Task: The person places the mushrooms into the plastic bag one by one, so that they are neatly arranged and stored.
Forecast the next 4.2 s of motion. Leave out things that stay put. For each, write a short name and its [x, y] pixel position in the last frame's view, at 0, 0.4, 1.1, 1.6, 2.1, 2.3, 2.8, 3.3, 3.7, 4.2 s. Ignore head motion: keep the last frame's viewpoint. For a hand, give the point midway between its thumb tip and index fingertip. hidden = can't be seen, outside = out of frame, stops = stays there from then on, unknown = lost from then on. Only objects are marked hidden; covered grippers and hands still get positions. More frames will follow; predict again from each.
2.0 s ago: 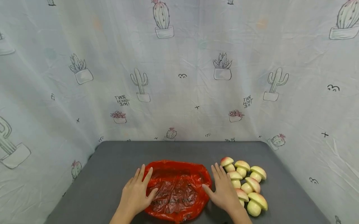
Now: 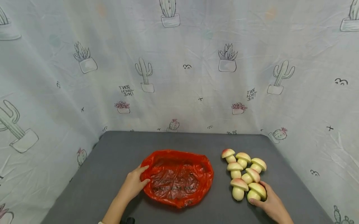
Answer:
yellow-capped toy mushroom: [256, 192] [260, 196] [256, 189] [225, 178] [204, 168] [195, 166] [174, 165] [164, 166] [161, 167] [160, 168]
right hand: [255, 190] [258, 193] [253, 186] [222, 176] [201, 167] [192, 165] [170, 166] [159, 168] [157, 169] [156, 168]

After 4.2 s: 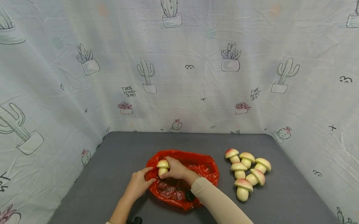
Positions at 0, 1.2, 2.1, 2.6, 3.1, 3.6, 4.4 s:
right hand: [159, 169] [177, 164] [231, 172] [246, 185] [244, 188] stops

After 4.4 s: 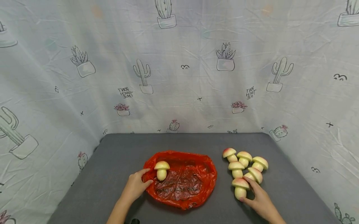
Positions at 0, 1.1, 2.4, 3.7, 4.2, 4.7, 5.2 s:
pink-capped toy mushroom: [241, 188] [224, 177] [177, 165] stops
right hand: [240, 189] [225, 177] [175, 165] [174, 166] [178, 164] [190, 162] [218, 162]

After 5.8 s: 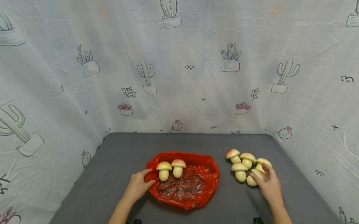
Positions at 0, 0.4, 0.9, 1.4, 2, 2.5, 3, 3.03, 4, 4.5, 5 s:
pink-capped toy mushroom: [255, 177] [255, 177] [256, 178] [257, 177] [256, 177] [256, 176] [245, 171] [244, 171] [206, 170] [195, 168] [192, 166]
right hand: [257, 169] [261, 175] [258, 177] [258, 177] [258, 177] [257, 176] [245, 170] [244, 169] [205, 169] [193, 166] [190, 166]

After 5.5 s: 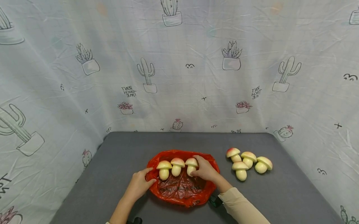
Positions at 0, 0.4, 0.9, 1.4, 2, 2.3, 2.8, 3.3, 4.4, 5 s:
yellow-capped toy mushroom: [263, 165] [263, 165] [263, 165] [263, 165] [263, 165] [263, 165] [263, 165] [265, 165] [240, 162] [217, 163]
right hand: [190, 166] [190, 165] [194, 162] [209, 160] [247, 159] [265, 160] [265, 163] [267, 165] [240, 162] [216, 162]

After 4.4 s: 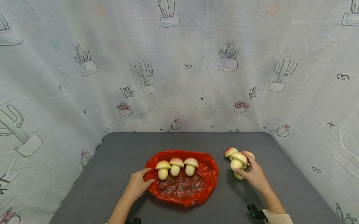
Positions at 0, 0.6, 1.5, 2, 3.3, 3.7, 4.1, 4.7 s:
yellow-capped toy mushroom: [238, 161] [215, 162] [202, 163] [201, 163] [204, 168] stops
right hand: [238, 161] [214, 161] [201, 163] [200, 163] [213, 163] [230, 163] [236, 167] [238, 169]

